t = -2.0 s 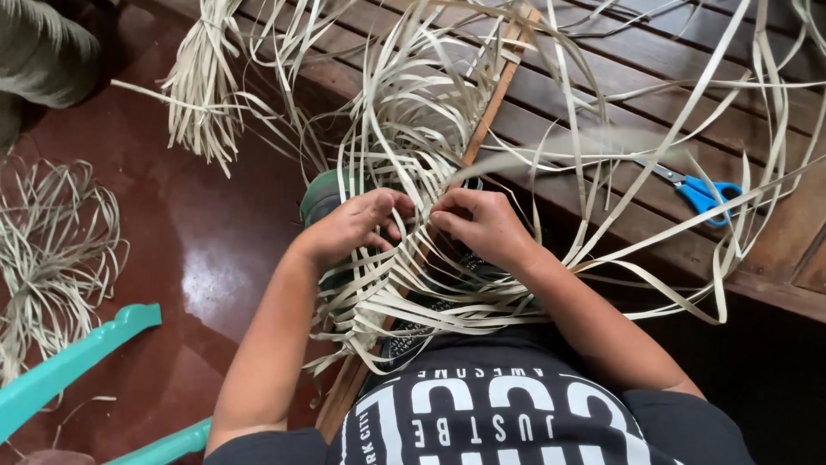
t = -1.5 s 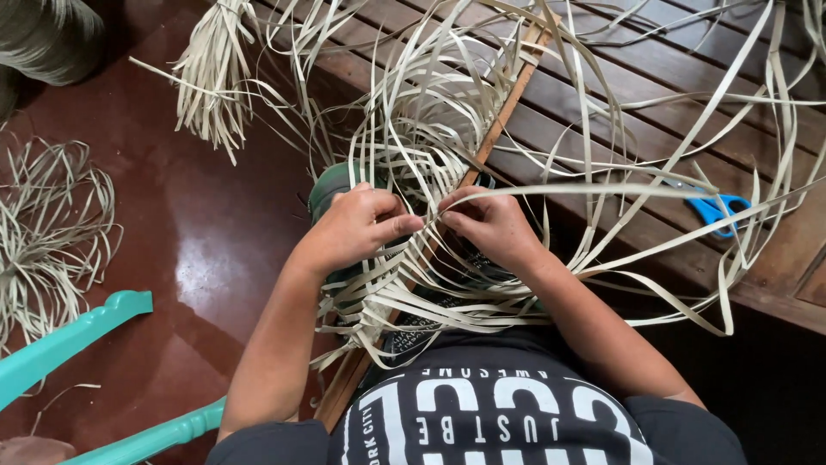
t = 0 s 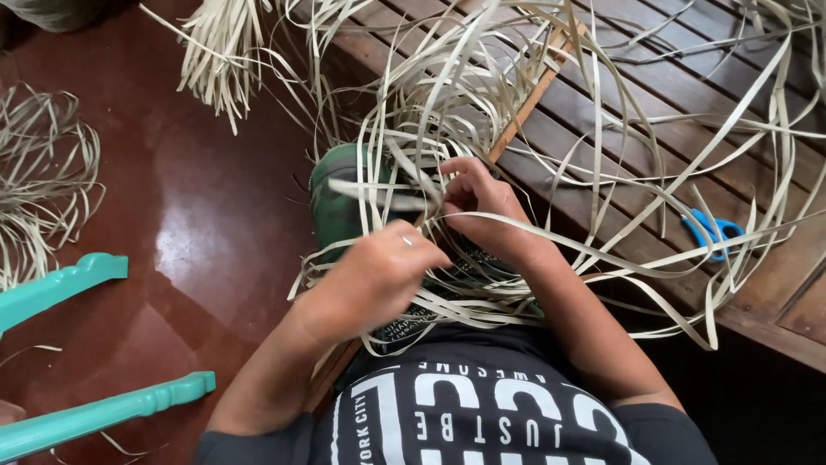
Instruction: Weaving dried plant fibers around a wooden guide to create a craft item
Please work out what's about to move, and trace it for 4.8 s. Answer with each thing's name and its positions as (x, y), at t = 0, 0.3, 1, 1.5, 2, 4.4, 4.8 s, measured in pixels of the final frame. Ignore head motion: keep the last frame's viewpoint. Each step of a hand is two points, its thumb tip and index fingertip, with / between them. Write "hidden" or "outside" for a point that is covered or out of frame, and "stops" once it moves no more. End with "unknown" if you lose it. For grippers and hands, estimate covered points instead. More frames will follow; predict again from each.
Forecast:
left hand: (429, 261)/(440, 263) (435, 228)/(450, 216) (180, 432)/(196, 409) unknown
right hand: (446, 210)/(444, 172) (455, 203)/(468, 176) (456, 208)/(449, 200) (436, 213)/(433, 202) (468, 204)/(466, 192) (441, 212)/(442, 213) (445, 205)/(445, 167)

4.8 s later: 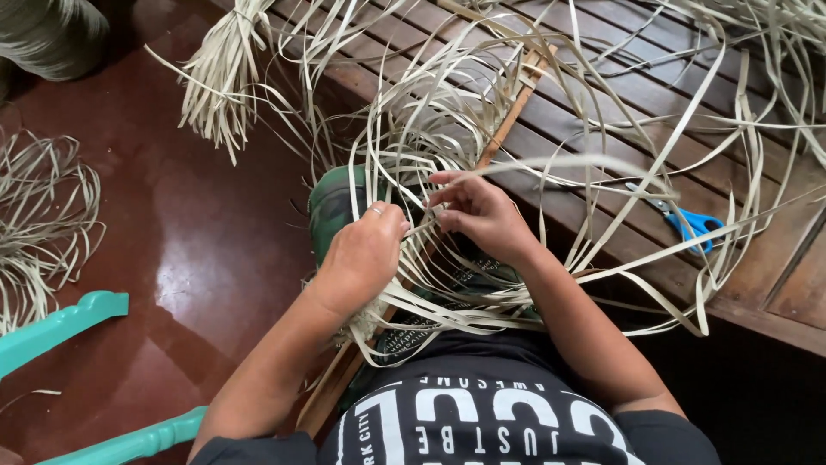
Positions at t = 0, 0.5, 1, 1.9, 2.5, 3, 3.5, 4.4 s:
left hand: (411, 228)/(397, 232) (428, 249)/(419, 260) (428, 247)/(423, 257) (427, 247)/(417, 257) (428, 239)/(421, 244) (432, 243)/(426, 238) (430, 235)/(425, 238) (434, 233)/(422, 236)
right hand: (436, 218)/(433, 182) (447, 228)/(441, 245) (466, 209)/(466, 195) (426, 228)/(425, 215) (467, 241)/(476, 239) (456, 223)/(454, 224) (439, 221)/(447, 217) (433, 247)/(443, 240)

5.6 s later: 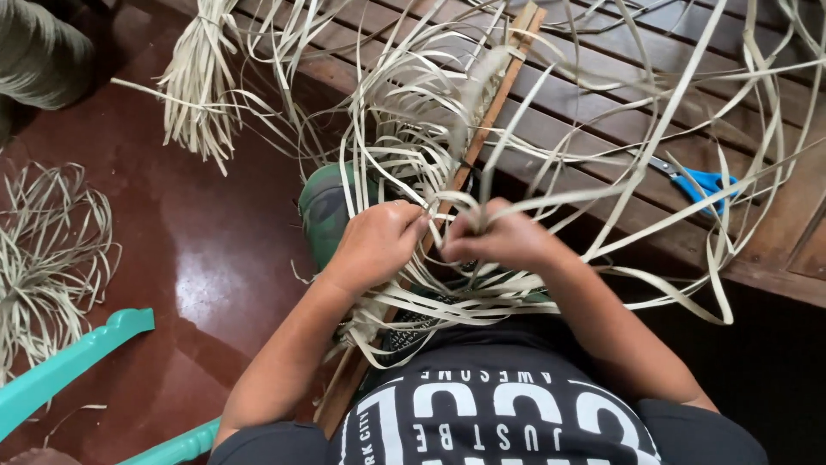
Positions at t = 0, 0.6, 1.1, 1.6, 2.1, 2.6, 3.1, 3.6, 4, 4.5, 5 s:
left hand: (423, 223)/(418, 230) (425, 216)/(414, 222) (423, 223)/(419, 221) (428, 220)/(416, 222) (428, 213)/(417, 218) (438, 212)/(425, 214) (432, 211)/(422, 206) (439, 213)/(423, 212) (445, 207)/(426, 213) (455, 205)/(426, 221) (434, 203)/(429, 217)
right hand: (442, 260)/(445, 251) (430, 238)/(438, 235) (441, 203)/(440, 211) (429, 198)/(441, 189) (447, 220)/(455, 210) (455, 199)/(460, 199) (434, 206)/(437, 200) (461, 206)/(460, 199) (477, 232)/(479, 179) (517, 245)/(552, 131) (516, 234)/(506, 226)

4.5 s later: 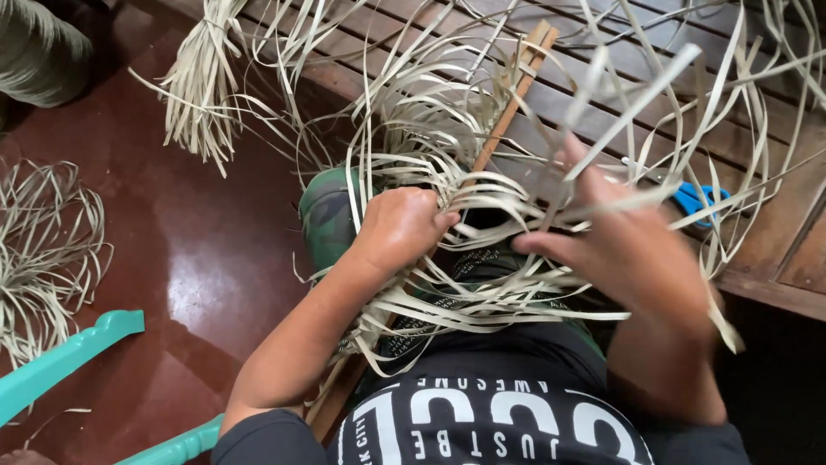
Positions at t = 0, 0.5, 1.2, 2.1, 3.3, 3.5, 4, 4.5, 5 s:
wooden guide stick with woven fiber strips: (445, 213) (447, 211) (437, 218) (429, 223) (433, 221) (431, 219) (426, 217) (430, 230) (430, 226)
left hand: (456, 211)/(427, 226) (435, 208)/(430, 222) (434, 141)/(426, 152) (527, 432)/(555, 414) (392, 244)/(394, 251) (397, 248)/(391, 255) (345, 262)/(345, 240) (409, 254)/(409, 261) (416, 239)/(405, 259)
right hand: (519, 250)/(555, 140) (516, 240)/(506, 232) (438, 266)/(466, 278) (472, 211)/(470, 218) (436, 229)/(430, 161) (431, 230)/(421, 165) (431, 229)/(417, 188) (431, 229)/(405, 229) (411, 117)/(416, 124)

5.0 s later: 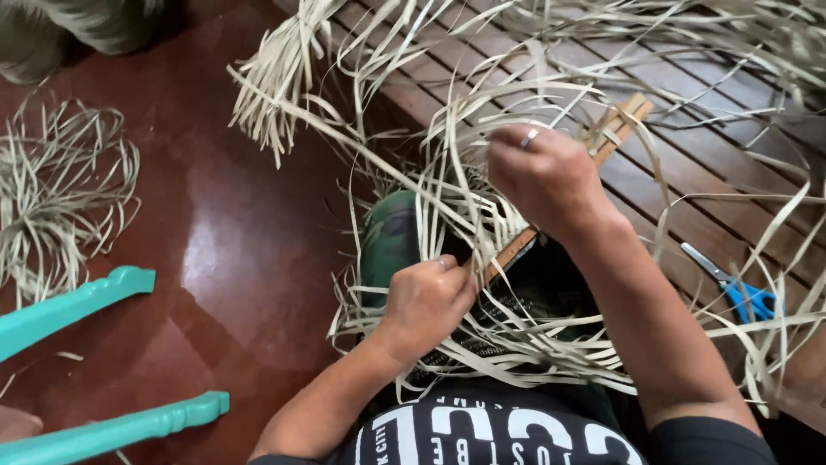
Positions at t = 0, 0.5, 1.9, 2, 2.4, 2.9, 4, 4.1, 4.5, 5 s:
wooden guide stick with woven fiber strips: (484, 265) (494, 259) (484, 249) (486, 246) (489, 243) (491, 241) (486, 243) stops
left hand: (473, 278)/(457, 294) (487, 278)/(473, 282) (477, 246)/(454, 255) (477, 245)/(452, 256) (504, 227)/(492, 231) (474, 209)/(443, 223) (337, 236)/(351, 229) (377, 268)/(394, 263) (391, 297)/(401, 294) (428, 270)/(429, 285)
right hand: (496, 160)/(499, 168) (521, 255)/(518, 274) (513, 250)/(520, 251) (516, 241)/(519, 241) (496, 256)/(500, 255) (508, 251)/(511, 251) (465, 269)/(460, 262) (461, 279)/(443, 256) (440, 283)/(420, 265) (442, 272)/(425, 227)

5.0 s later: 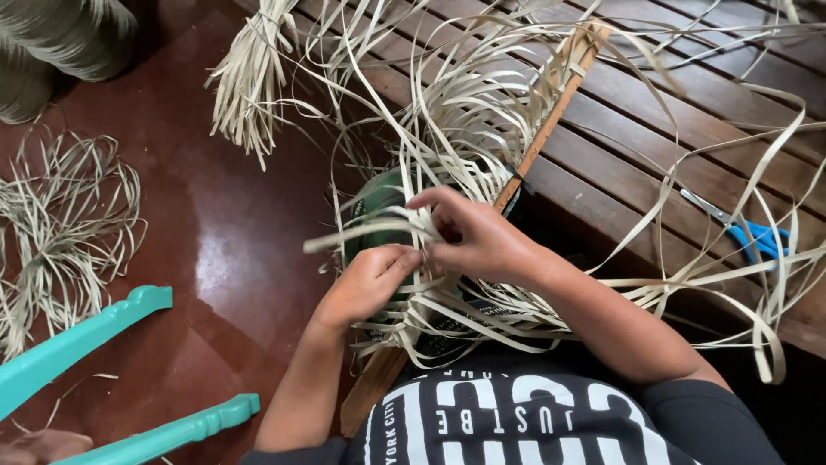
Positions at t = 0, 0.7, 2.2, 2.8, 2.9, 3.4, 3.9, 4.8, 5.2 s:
wooden guide stick with woven fiber strips: (475, 222) (475, 227) (482, 233) (480, 230) (476, 231) (475, 227) (473, 188) stops
left hand: (418, 253)/(423, 268) (373, 251)/(385, 236) (466, 294)/(466, 268) (432, 286)/(411, 269) (429, 295)/(416, 281) (431, 292)/(414, 303) (431, 235)/(428, 248) (436, 256)/(429, 262) (422, 252)/(416, 266)
right hand: (431, 253)/(408, 210) (421, 239)/(412, 232) unknown

